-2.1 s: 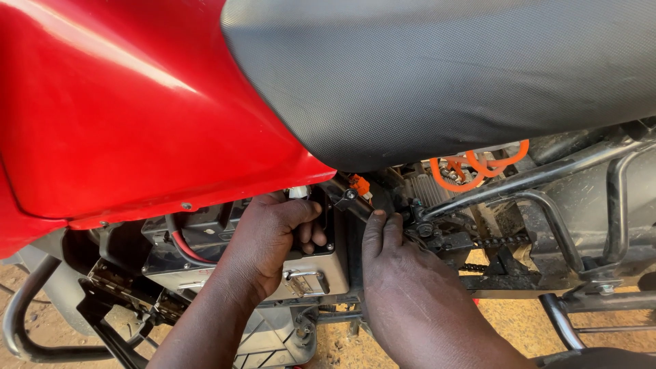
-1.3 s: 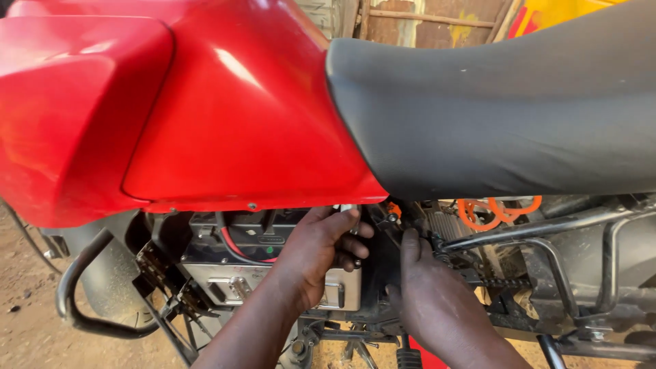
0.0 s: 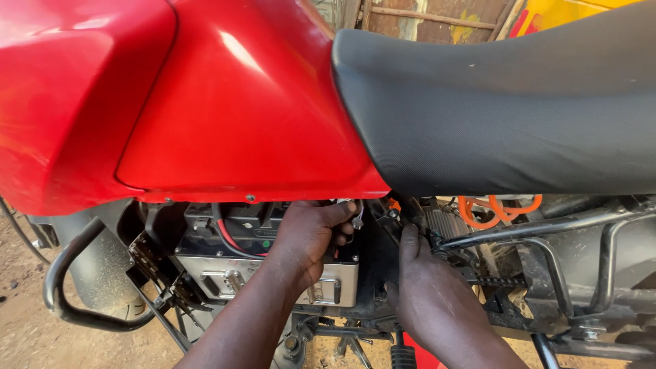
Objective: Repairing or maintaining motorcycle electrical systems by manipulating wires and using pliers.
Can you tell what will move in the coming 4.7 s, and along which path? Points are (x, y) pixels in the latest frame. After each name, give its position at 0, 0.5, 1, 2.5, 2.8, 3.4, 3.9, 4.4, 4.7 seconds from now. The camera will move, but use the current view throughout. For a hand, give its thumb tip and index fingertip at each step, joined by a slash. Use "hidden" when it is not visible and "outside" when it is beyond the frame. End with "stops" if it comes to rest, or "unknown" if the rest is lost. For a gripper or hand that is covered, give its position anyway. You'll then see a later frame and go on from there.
left hand: (354, 207)/(354, 206) (350, 206)/(353, 198) (348, 202)/(355, 195) (353, 201)/(355, 196) (339, 204)/(343, 187) (349, 204)/(350, 195) (347, 200)/(346, 193) (350, 204)/(355, 190) (351, 201)/(347, 198)
right hand: (391, 282)/(408, 225) (387, 282)/(409, 223) (391, 283)/(411, 225) (391, 282)/(410, 224) (388, 287)/(410, 224) (387, 285)/(410, 224) (389, 291)/(412, 225) (404, 282)/(410, 228) (390, 292)/(411, 229)

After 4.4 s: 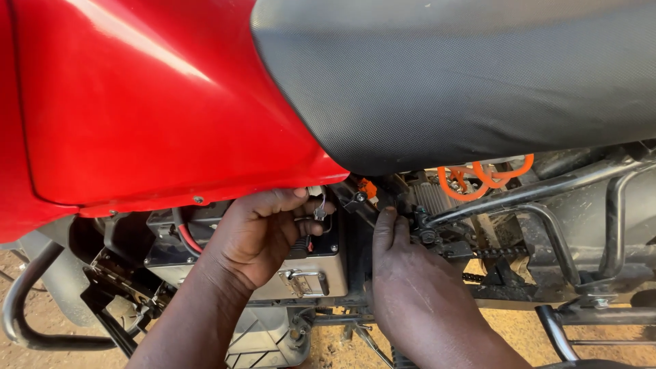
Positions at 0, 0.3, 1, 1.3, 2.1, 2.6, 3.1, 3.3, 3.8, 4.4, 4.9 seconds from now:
left hand: (307, 194)/(315, 176) (313, 189)/(309, 186) (301, 191)/(318, 192) (304, 188)/(317, 179) (313, 191)/(322, 195) (317, 200)/(323, 192) (307, 202)/(326, 204) (309, 203)/(328, 203) stops
right hand: (383, 271)/(387, 210) (370, 283)/(388, 211) (365, 288)/(388, 208) (369, 286)/(389, 207) (364, 284)/(387, 206) (363, 285)/(388, 207) (367, 283)/(387, 207) stops

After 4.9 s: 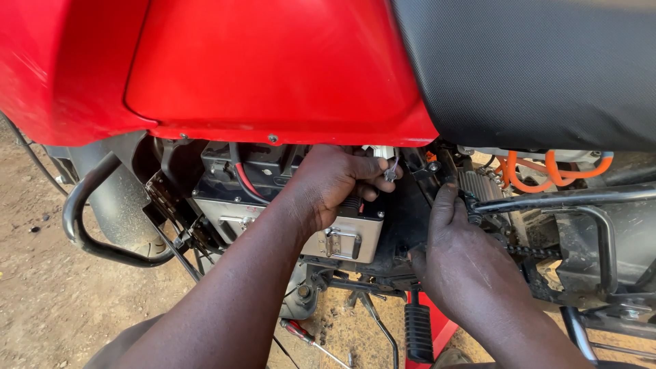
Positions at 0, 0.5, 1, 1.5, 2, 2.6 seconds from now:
left hand: (386, 163)/(393, 164) (387, 162)/(392, 164) (385, 163)/(398, 166) (390, 157)/(391, 159) (374, 163)/(385, 160) (375, 156)/(380, 150)

